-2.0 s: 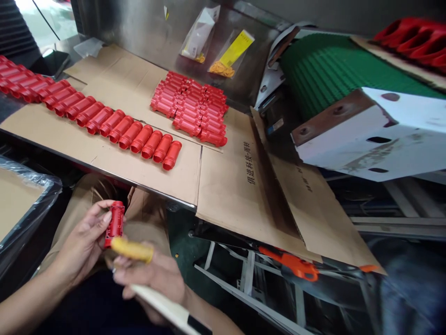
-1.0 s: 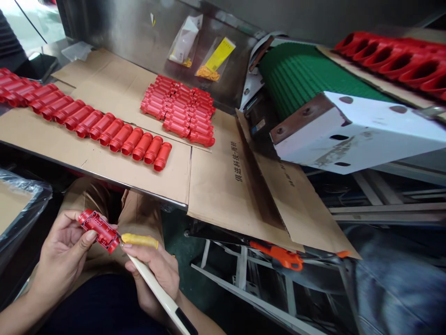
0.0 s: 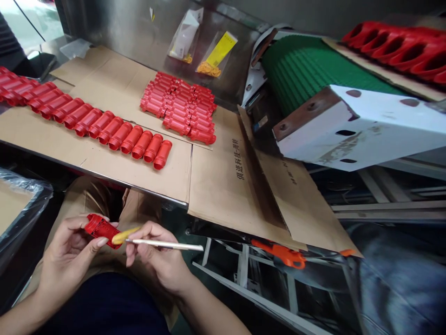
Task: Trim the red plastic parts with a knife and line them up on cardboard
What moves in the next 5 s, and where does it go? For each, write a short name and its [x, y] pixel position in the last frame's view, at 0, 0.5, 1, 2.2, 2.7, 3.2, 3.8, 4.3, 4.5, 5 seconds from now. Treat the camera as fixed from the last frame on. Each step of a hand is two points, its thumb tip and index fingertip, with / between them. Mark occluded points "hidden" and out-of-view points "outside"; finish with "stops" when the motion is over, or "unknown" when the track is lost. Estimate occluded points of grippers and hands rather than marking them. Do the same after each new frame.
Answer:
cream utility knife: [164, 245] [144, 283] [141, 284] [158, 284] [160, 285] [169, 308] [154, 290] [167, 274] [184, 253] [170, 238]
red plastic tube part: [104, 231] [103, 234] [104, 234] [93, 231] [92, 235] [95, 230] [90, 242] [95, 235] [100, 232] [111, 234]
left hand: [104, 234]/[95, 226] [105, 236]/[97, 226] [106, 238]/[97, 230] [108, 233]/[103, 221] [108, 235]/[100, 223] [110, 234]/[102, 227] [113, 242]/[100, 232] [109, 237]/[103, 225] [110, 235]/[98, 212] [111, 231]/[111, 215]
right hand: [139, 257]/[130, 254] [120, 253]/[111, 239] [122, 254]/[112, 241] [127, 254]/[119, 239] [127, 251]/[119, 243] [117, 295]/[109, 281] [128, 254]/[120, 239] [143, 237]/[138, 226] [155, 230]/[146, 229] [145, 221]/[133, 228]

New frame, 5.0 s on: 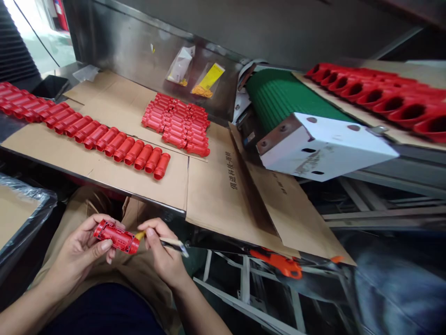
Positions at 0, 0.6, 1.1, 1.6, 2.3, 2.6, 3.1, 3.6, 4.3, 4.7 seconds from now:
cream utility knife: [169, 243] [178, 181] [233, 204] [218, 242] [170, 253] [163, 261] [140, 293] [158, 293] stops
red plastic tube part: [116, 237] [182, 174] [171, 172] stops
red plastic tube part: [153, 126] [153, 126] [152, 126] [139, 182] [126, 240] [117, 239] [116, 235] [109, 234] stops
left hand: [116, 235]/[115, 221] [131, 164]/[131, 158] [152, 125]/[152, 128] [130, 185]/[131, 164] [110, 231]/[109, 236] [117, 231]/[108, 227] [116, 224]/[112, 206] [109, 224]/[110, 213] stops
right hand: [147, 227]/[135, 234] [181, 187]/[181, 183] [215, 190]/[197, 196] [181, 227]/[172, 225] [143, 239]/[143, 257] [132, 251]/[133, 259] [123, 259]/[123, 255] [124, 277]/[116, 260] [123, 278]/[115, 263] [136, 257]/[128, 246]

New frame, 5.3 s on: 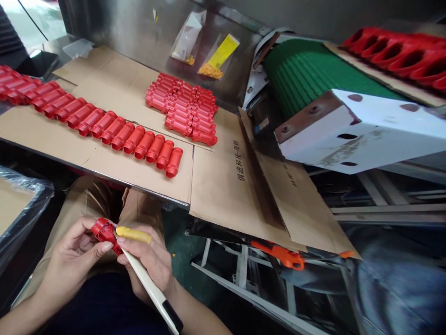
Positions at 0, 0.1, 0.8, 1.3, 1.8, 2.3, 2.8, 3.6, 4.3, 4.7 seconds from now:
cream utility knife: [147, 283] [148, 282] [147, 287] [152, 288] [160, 230] [164, 286] [162, 287] [167, 271] [164, 270] [169, 285]
red plastic tube part: [107, 234] [108, 235] [107, 237] [109, 239] [104, 247] [97, 230] [96, 233] [102, 232] [109, 241] [105, 235]
left hand: [113, 238]/[108, 235] [113, 239]/[108, 236] [113, 241]/[108, 239] [111, 241]/[106, 236] [87, 232]/[119, 224] [109, 232]/[107, 217] [107, 235]/[107, 223] [109, 231]/[100, 206] [103, 235]/[102, 215] [100, 227]/[101, 209]
right hand: [123, 255]/[116, 241] [124, 254]/[116, 242] [125, 257]/[117, 245] [124, 259]/[118, 245] [123, 230]/[129, 241] [127, 255]/[121, 242] [126, 254]/[119, 244] [128, 252]/[124, 245] [134, 244]/[127, 236] [132, 263]/[125, 252]

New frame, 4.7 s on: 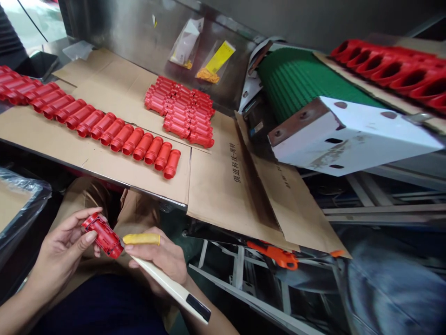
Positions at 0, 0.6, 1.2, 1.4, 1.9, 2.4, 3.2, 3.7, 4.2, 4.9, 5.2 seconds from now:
cream utility knife: [167, 284] [161, 302] [157, 269] [155, 274] [154, 276] [168, 265] [174, 262] [156, 276] [188, 244] [219, 252] [221, 245]
red plastic tube part: [104, 235] [105, 238] [113, 241] [111, 242] [112, 244] [115, 249] [111, 248] [111, 245] [143, 215] [184, 168] [184, 168]
left hand: [99, 228]/[100, 209] [104, 226]/[108, 213] [111, 237]/[108, 221] [112, 239]/[109, 222] [111, 244]/[110, 224] [113, 243]/[112, 223] [109, 242]/[110, 221] [112, 245]/[113, 223] [162, 201]/[151, 183] [168, 109]/[165, 104] [164, 123]/[154, 116]
right hand: [130, 262]/[124, 252] [124, 261]/[116, 256] [128, 247]/[122, 238] [123, 250]/[117, 241] [123, 248]/[119, 239] [130, 245]/[125, 243] [134, 238]/[124, 234] [129, 237]/[124, 242] [154, 238]/[158, 240] [193, 240]/[178, 244] [187, 225]/[175, 224]

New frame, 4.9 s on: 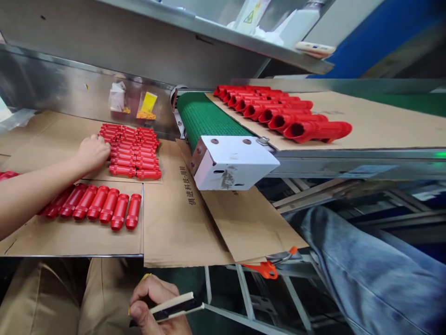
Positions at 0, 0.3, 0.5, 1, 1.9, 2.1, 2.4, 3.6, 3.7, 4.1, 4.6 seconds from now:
cream utility knife: [171, 309] [171, 298] [148, 292] [130, 329] outside outside outside outside outside outside outside
red plastic tube part: [102, 154] [81, 173] [67, 314] outside outside outside outside outside outside outside [35, 334]
left hand: [113, 155]/[109, 151] [90, 180]/[88, 171] [59, 323]/[81, 298] outside [43, 317]/[42, 305] [29, 316]/[46, 303] [40, 317]/[46, 283] [44, 318]/[69, 296] [43, 320]/[69, 299] [42, 323]/[66, 303] [39, 306]/[54, 288]
right hand: [132, 310]/[132, 314] [129, 288]/[125, 286] [99, 300]/[102, 307] [83, 329]/outside outside outside outside outside outside outside outside

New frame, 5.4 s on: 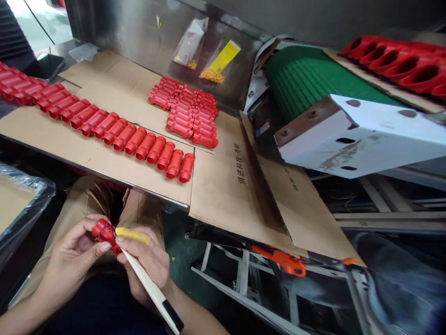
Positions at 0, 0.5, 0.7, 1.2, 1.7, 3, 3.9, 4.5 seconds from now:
cream utility knife: [148, 283] [144, 288] [157, 286] [162, 239] [159, 285] [167, 279] [152, 294] [196, 246]
red plastic tube part: [107, 235] [107, 236] [110, 242] [100, 244] [96, 235] [98, 237] [103, 234] [106, 233]
left hand: [111, 237]/[106, 235] [110, 239]/[105, 237] [109, 237]/[101, 228] [110, 247]/[112, 224] [109, 237]/[104, 225] [116, 237]/[107, 224] [116, 237]/[112, 224] [114, 234]/[104, 213]
right hand: [122, 254]/[114, 241] [127, 256]/[116, 243] [130, 256]/[123, 244] [126, 233]/[128, 244] [127, 257]/[124, 240] [132, 254]/[126, 245] [135, 253]/[130, 239] [170, 231]/[158, 237]

